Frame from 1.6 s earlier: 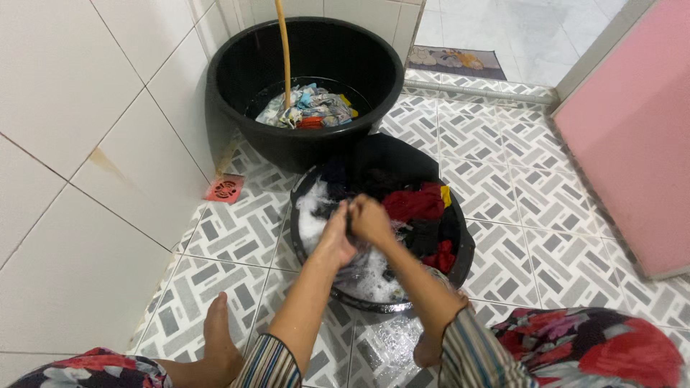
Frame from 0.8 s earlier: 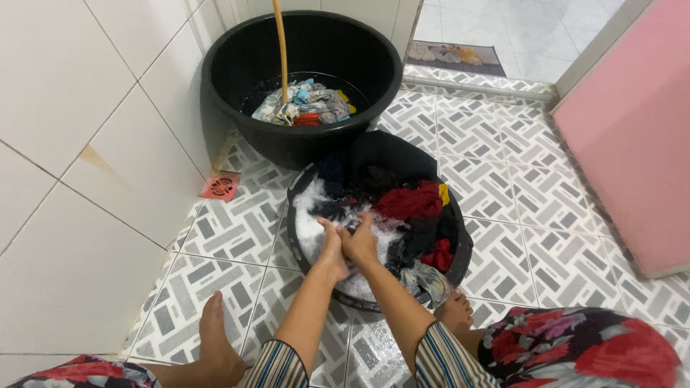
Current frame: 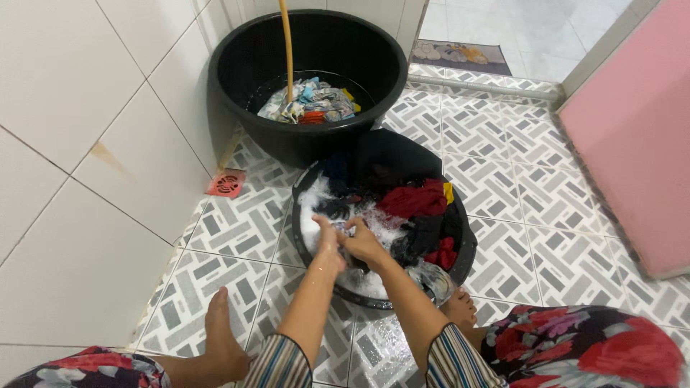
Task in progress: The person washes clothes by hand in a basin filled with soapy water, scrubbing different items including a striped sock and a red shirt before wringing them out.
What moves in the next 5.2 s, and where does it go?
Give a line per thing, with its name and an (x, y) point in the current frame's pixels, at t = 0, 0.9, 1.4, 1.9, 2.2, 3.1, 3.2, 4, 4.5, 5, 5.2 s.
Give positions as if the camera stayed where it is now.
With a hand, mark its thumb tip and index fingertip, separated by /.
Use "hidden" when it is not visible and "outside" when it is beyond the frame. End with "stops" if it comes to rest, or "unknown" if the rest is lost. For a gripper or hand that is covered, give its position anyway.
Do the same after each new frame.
blue and white striped garment: (345, 232) (354, 254) (347, 243) (341, 234) (327, 240) (328, 239) (343, 257) (366, 225) (364, 214) (374, 217) (364, 229)
left hand: (315, 216)/(338, 232) (350, 224)/(364, 240) (333, 227)/(356, 235) (320, 220)/(353, 226) (330, 230)/(340, 239) (325, 233)/(340, 241) (332, 236)/(344, 242) (356, 223)/(349, 222) (350, 216)/(342, 197) (351, 218)/(337, 206) (324, 210)/(327, 202)
right hand: (335, 234)/(345, 227) (355, 196)/(358, 202) (323, 242)/(328, 260) (337, 231)/(341, 230) (326, 256)/(329, 256) (328, 239)/(331, 242) (345, 223)/(345, 230) (375, 231)/(378, 220) (404, 209)/(396, 199) (406, 196)/(407, 194) (395, 219)/(386, 211)

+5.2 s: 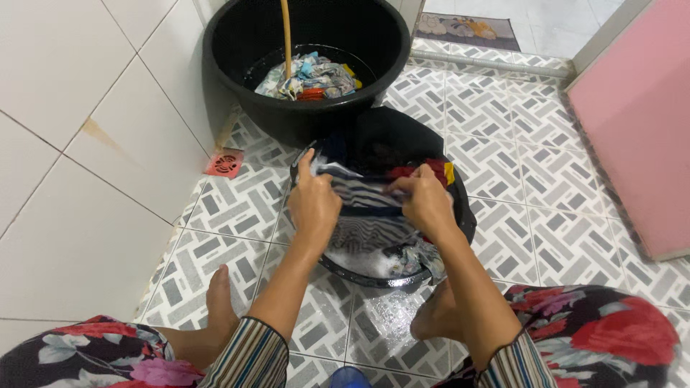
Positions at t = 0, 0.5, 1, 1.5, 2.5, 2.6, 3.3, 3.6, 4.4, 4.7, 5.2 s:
blue and white striped garment: (367, 210) (353, 237) (359, 268) (356, 210) (345, 217) (346, 212) (351, 221) (352, 226) (347, 216) (343, 214) (332, 237)
left hand: (327, 191)/(330, 183) (342, 251)/(338, 248) (341, 262)/(336, 267) (320, 168)/(323, 166) (343, 223)/(345, 220) (343, 229)/(340, 225) (347, 198)/(356, 206) (347, 214)/(352, 217) (331, 211)/(350, 218) (319, 200)/(343, 213) (323, 214)/(337, 224)
right hand: (398, 201)/(390, 192) (374, 269)/(361, 245) (359, 281)/(352, 269) (405, 181)/(393, 174) (349, 196)/(344, 195) (356, 191)/(351, 188) (347, 217)/(356, 214) (359, 197)/(362, 209) (339, 212)/(348, 216) (335, 213)/(347, 210) (325, 238)/(334, 227)

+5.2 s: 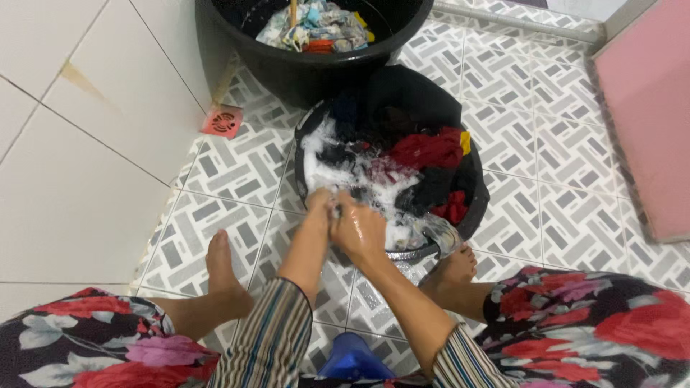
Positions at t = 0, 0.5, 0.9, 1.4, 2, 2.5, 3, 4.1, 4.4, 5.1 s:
blue and white striped garment: (335, 206) (349, 187) (357, 192) (349, 201) (355, 194) (362, 202) (340, 212) (364, 189) (368, 178) (378, 187)
left hand: (325, 180)/(340, 192) (333, 171)/(367, 177) (342, 184)/(349, 183) (337, 166)/(357, 177) (333, 173)/(356, 193) (349, 180)/(357, 182) (345, 171)/(356, 178) (363, 166)/(379, 177) (375, 166)/(393, 167) (376, 193)/(366, 194)
right hand: (331, 207)/(340, 196) (347, 173)/(361, 162) (371, 161)/(368, 177) (343, 191)/(352, 196) (358, 154)/(371, 158) (372, 158)/(373, 181) (345, 191)/(346, 182) (383, 115)/(379, 137) (404, 168)/(371, 179) (389, 147)/(381, 157)

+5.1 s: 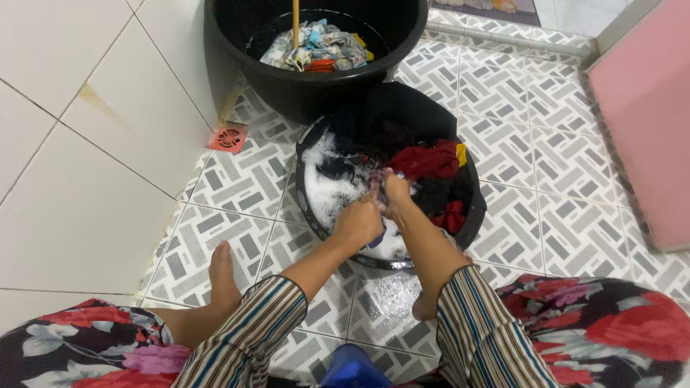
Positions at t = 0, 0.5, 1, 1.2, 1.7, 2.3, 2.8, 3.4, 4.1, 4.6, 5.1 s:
blue and white striped garment: (377, 205) (365, 99) (330, 52) stops
dark red shirt: (426, 161) (426, 161) (417, 171) (421, 181) (397, 201) (403, 189) (365, 172) (351, 213) (370, 214) stops
left hand: (375, 210)/(366, 212) (326, 161)/(307, 149) (340, 223)/(327, 215) (342, 228)/(330, 220) (342, 228)/(334, 221) (342, 235)/(334, 222) (339, 198)/(344, 201) (356, 228)/(357, 215) (361, 238)/(360, 208) (339, 244)/(349, 236) (345, 229)/(331, 202)
right hand: (388, 166)/(381, 176) (370, 80)/(377, 70) (377, 198)/(378, 180) (385, 222)/(393, 204) (358, 263)/(359, 257) (363, 239)/(357, 237) (403, 152)/(393, 138) (375, 214)/(381, 201) (368, 240)/(372, 245) (395, 220)/(393, 206) (397, 242)/(395, 208)

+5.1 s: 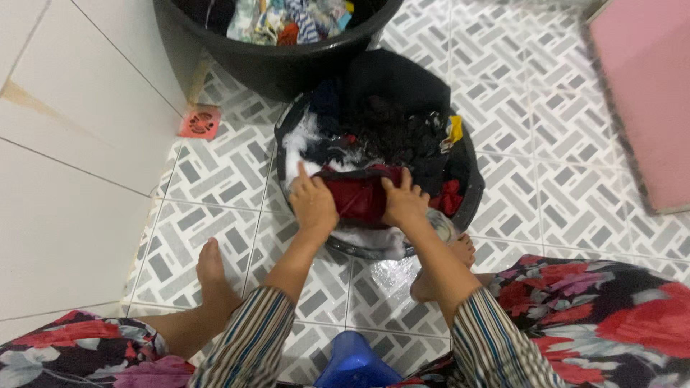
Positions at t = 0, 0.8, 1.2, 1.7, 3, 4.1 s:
dark red shirt: (357, 198) (351, 203) (364, 171) (369, 36) (334, 169) (358, 218)
left hand: (332, 210)/(315, 182) (328, 205)/(328, 203) (316, 136)/(326, 131) outside (318, 163)/(353, 171) (340, 153)/(369, 169)
right hand: (389, 218)/(385, 183) (369, 216)/(363, 205) (426, 134)/(415, 118) outside (336, 180)/(340, 173) (345, 171)/(350, 168)

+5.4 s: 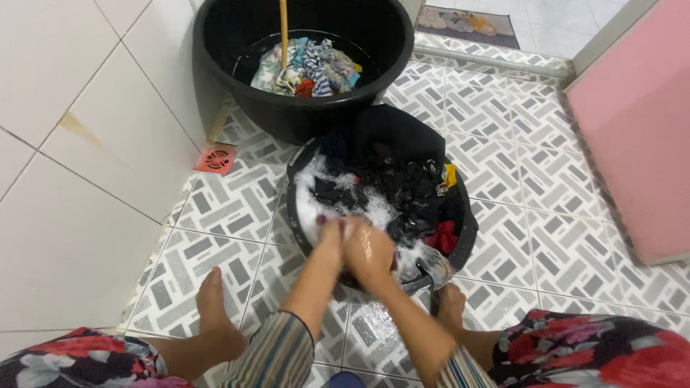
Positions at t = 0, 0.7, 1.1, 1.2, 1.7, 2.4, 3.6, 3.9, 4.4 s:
dark red shirt: (350, 248) (383, 249) (383, 245) (387, 241) (349, 235) (360, 242) (394, 249) (387, 253) (362, 248)
left hand: (335, 214)/(342, 216) (328, 205)/(342, 206) (340, 207)/(356, 207) (343, 208)/(363, 208) (336, 196)/(358, 205) (337, 206)/(356, 220) (321, 192)/(349, 208) (326, 204)/(341, 208) (291, 192)/(335, 193)
right hand: (347, 222)/(354, 229) (333, 219)/(342, 214) (341, 192)/(352, 205) (330, 209)/(347, 215) (348, 221)/(345, 218) (348, 219)/(346, 224) (341, 210)/(349, 204) (328, 226)/(324, 222) (325, 217)/(327, 204)

